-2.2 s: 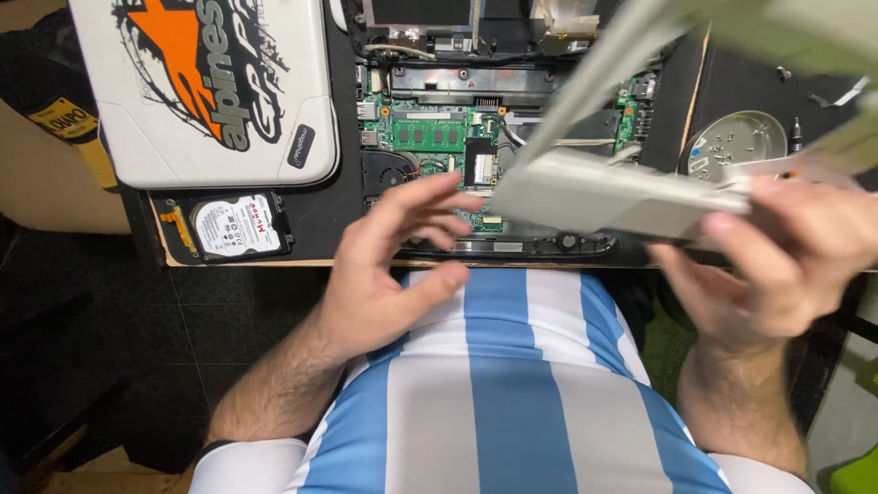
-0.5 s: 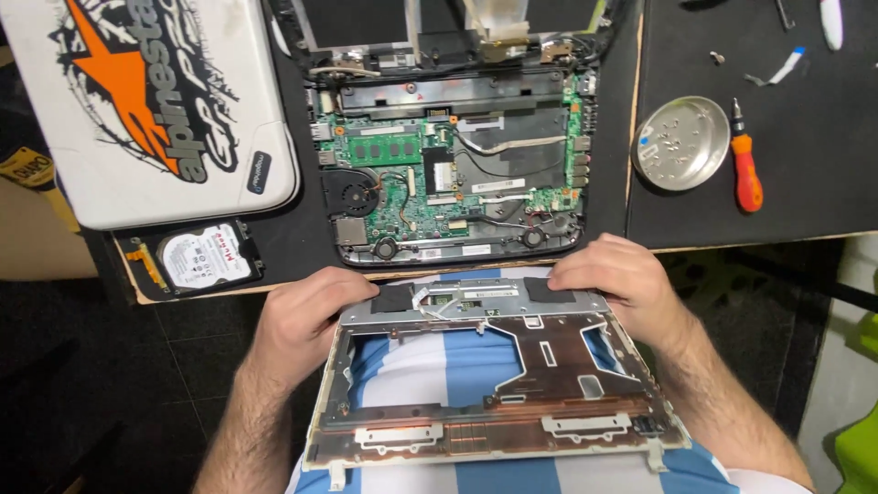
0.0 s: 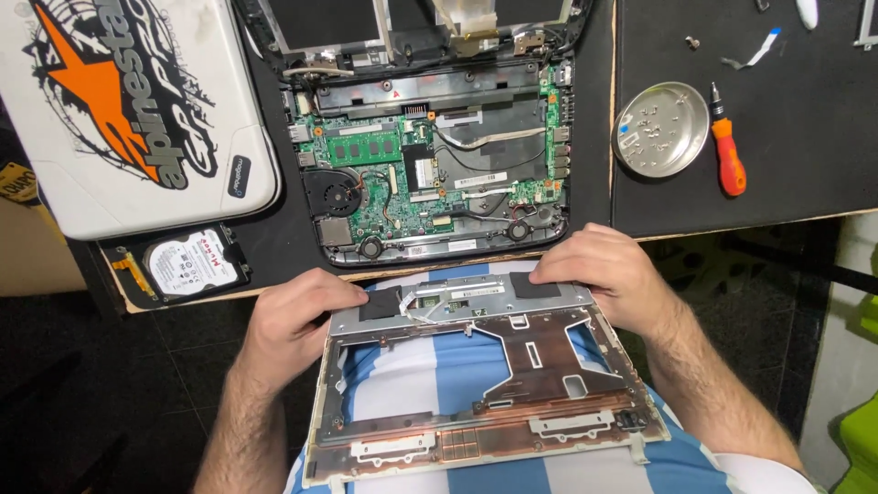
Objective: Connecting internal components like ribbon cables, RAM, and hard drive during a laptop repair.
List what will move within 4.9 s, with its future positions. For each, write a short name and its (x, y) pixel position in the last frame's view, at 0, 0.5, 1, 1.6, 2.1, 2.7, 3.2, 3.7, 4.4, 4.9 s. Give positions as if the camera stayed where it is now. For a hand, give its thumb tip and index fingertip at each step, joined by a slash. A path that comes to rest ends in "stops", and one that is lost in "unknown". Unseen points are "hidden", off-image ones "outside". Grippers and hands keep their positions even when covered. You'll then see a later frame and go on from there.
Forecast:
white laptop palmrest cover: (476, 373) (474, 374) (479, 367) (477, 230) (439, 187) (437, 174) (435, 173) (436, 170) (434, 167) (433, 162)
left hand: (365, 305)/(369, 300) (351, 308)/(339, 307) (346, 313)/(332, 312) (347, 301)/(331, 264) (333, 258)/(298, 217) (333, 248)/(290, 196) (329, 244)/(294, 190) (313, 218)/(291, 178) (307, 134)/(279, 98) (304, 130)/(276, 93)
right hand: (543, 290)/(536, 281) (547, 304)/(557, 286) (554, 296)/(563, 287) (571, 276)/(619, 223) (563, 245)/(580, 180) (559, 224)/(576, 161) (559, 221)/(585, 146) (534, 257)/(553, 153) (500, 255)/(489, 184) (484, 250)/(468, 182)

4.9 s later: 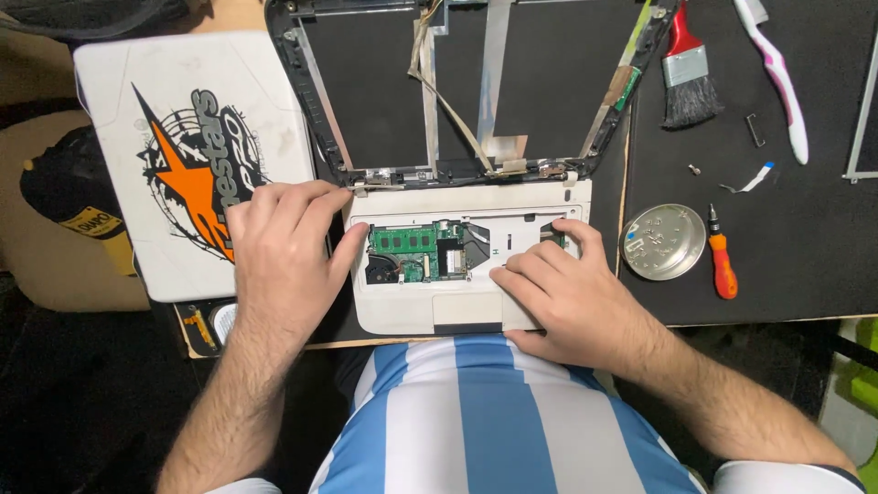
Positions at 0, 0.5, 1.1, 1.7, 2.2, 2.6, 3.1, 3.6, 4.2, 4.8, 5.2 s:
white laptop palmrest cover: (469, 257) (466, 262) (472, 262) (467, 261) (467, 259) (468, 259) (466, 259) (469, 260) (467, 285) (473, 275) (467, 287)
left hand: (363, 224)/(345, 197) (359, 215)/(343, 199) (362, 216)/(342, 209) (362, 221)/(322, 190) (357, 220)/(322, 188) (358, 219)/(325, 187) (357, 215)/(323, 181) (362, 293)/(335, 281) (398, 344)/(391, 314) (380, 324)/(399, 319) (422, 344)/(380, 301)
right hand: (507, 330)/(498, 274) (503, 335)/(497, 277) (507, 335)/(500, 277) (506, 336)/(495, 276) (505, 332)/(494, 273) (509, 337)/(489, 288) (558, 317)/(569, 225) (558, 316)/(578, 248) (553, 339)/(568, 259) (569, 301)/(554, 272) (527, 330)/(549, 268)

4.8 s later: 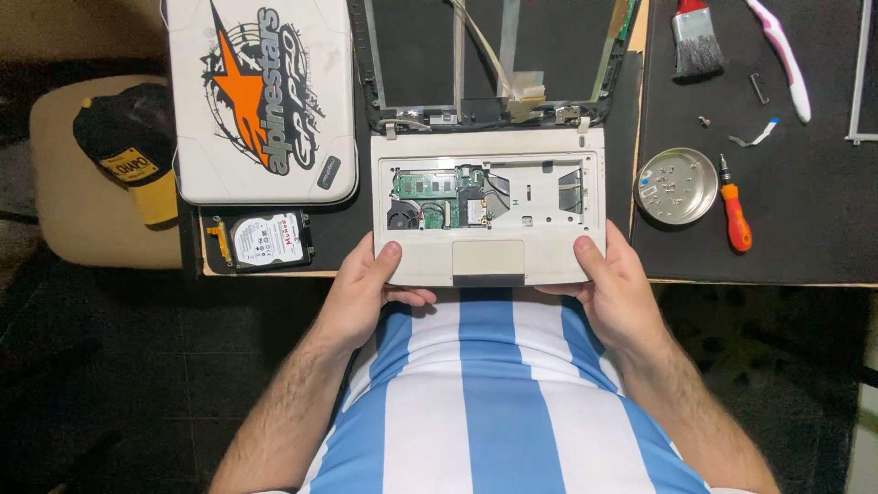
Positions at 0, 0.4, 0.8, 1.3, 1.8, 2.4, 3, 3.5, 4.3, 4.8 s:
white laptop palmrest cover: (488, 206) (482, 214) (486, 212) (483, 231) (483, 242) (484, 257) (487, 263) (484, 267) (489, 249) (483, 204)
open disassembled laptop: (487, 148) (482, 153) (487, 152) (490, 167) (490, 174) (489, 185) (493, 188) (487, 192) (493, 173) (488, 133)
left hand: (395, 242)/(413, 247) (435, 264)/(397, 227) (438, 257)/(401, 215) (416, 255)/(399, 213) (357, 217)/(387, 209) (368, 195)/(390, 177) (372, 249)/(385, 216) (374, 254)/(384, 223) (402, 329)/(371, 232) (394, 274)/(367, 213)
right hand: (580, 237)/(565, 217) (538, 258)/(561, 205) (544, 249)/(571, 196) (606, 214)/(571, 202) (606, 209)/(574, 197) (605, 196)/(580, 178) (603, 213)/(579, 188) (565, 309)/(586, 220) (563, 332)/(611, 226) (552, 287)/(606, 203)

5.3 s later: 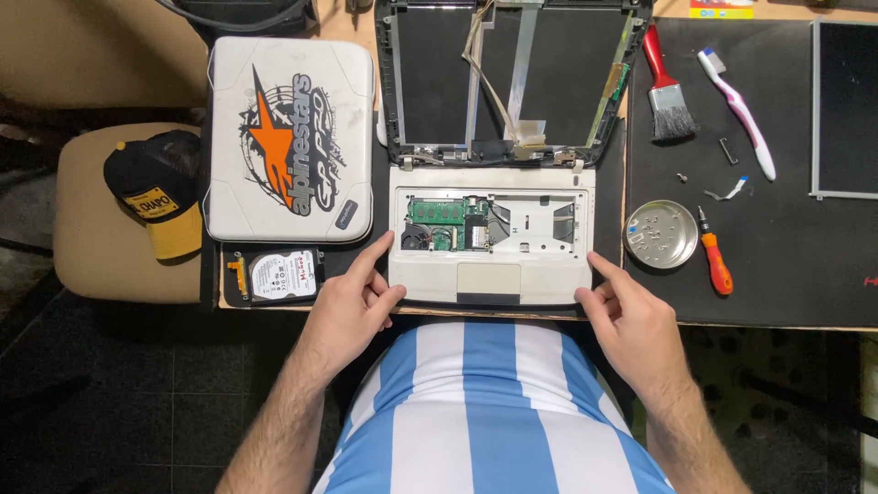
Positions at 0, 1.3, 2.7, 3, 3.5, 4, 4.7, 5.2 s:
hard drive with orange ribbon connector: (280, 274) (280, 274) (317, 308) (476, 249) (538, 219) (539, 220) (545, 218) (535, 215)
left hand: (394, 292)/(387, 236) (406, 296)/(389, 239) (338, 332)/(308, 274) (484, 279)/(471, 229) (535, 244)/(541, 207) (531, 253)/(548, 213) (533, 240)/(544, 198) (484, 261)/(484, 234)
right hand: (580, 297)/(594, 257) (546, 294)/(565, 270) (490, 320)/(495, 317) (562, 288)/(571, 292) (577, 273)/(579, 278) (580, 271)/(580, 275) (576, 270)/(577, 274) (542, 260)/(535, 244)

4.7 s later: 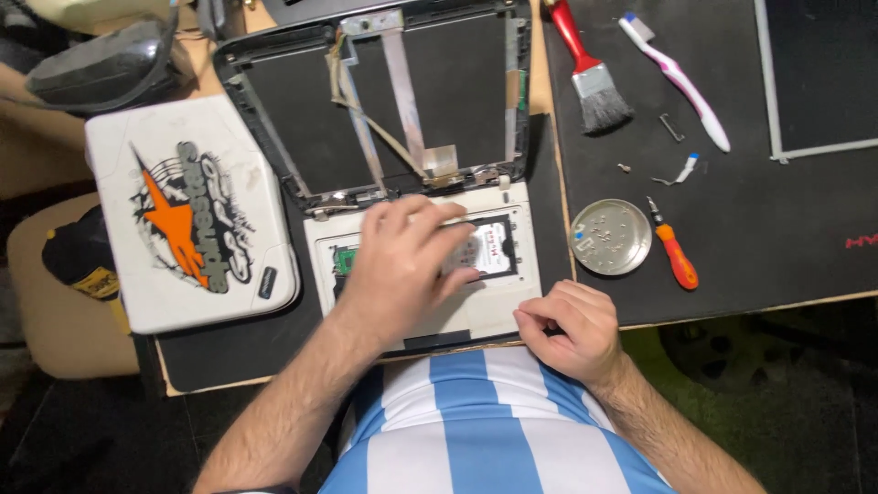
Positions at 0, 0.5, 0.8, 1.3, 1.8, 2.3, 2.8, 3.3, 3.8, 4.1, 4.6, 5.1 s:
hard drive with orange ribbon connector: (476, 252) (463, 253) (460, 252) (460, 252) (464, 255) (465, 255) (461, 267) stops
orange and red screwdriver: (674, 250) (674, 250) (674, 250) (674, 250) (674, 250) (672, 249) (717, 255) (508, 300) (470, 272) (467, 272) (462, 285) (470, 289)
left hand: (470, 276)/(470, 233) (421, 309)/(415, 280) (427, 317)/(416, 266) (427, 315)/(418, 265) (429, 313)/(415, 261) (429, 314)/(414, 263) (429, 341)/(401, 291) (437, 363)/(410, 301) (412, 343)/(374, 308) (414, 344)/(386, 295) (436, 325)/(408, 273) (435, 324)/(411, 274)
right hand: (517, 305)/(519, 309) (479, 299)/(469, 285) (441, 299)/(434, 266) (445, 296)/(431, 267) (450, 299)/(437, 272) (669, 259)/(685, 240) (711, 262)/(722, 251) (497, 298)/(497, 291) (443, 271)/(461, 264) (444, 271)/(457, 263) (437, 280)/(445, 276) (442, 283)/(451, 280)

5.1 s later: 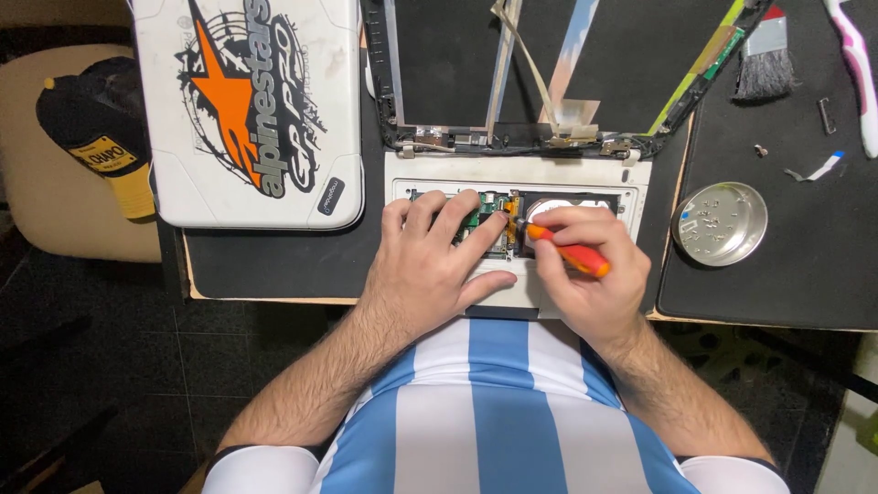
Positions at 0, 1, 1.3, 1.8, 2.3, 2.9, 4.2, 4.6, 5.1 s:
orange and red screwdriver: (568, 251) (565, 237) (565, 238) (571, 236) (571, 233) (579, 251) (539, 273) stops
right hand: (537, 238)/(552, 238) (536, 229)/(557, 224) (539, 228)/(558, 225) (545, 225)/(565, 223) (545, 224)/(566, 219) (540, 240)/(559, 230) (522, 223)/(514, 207) stops

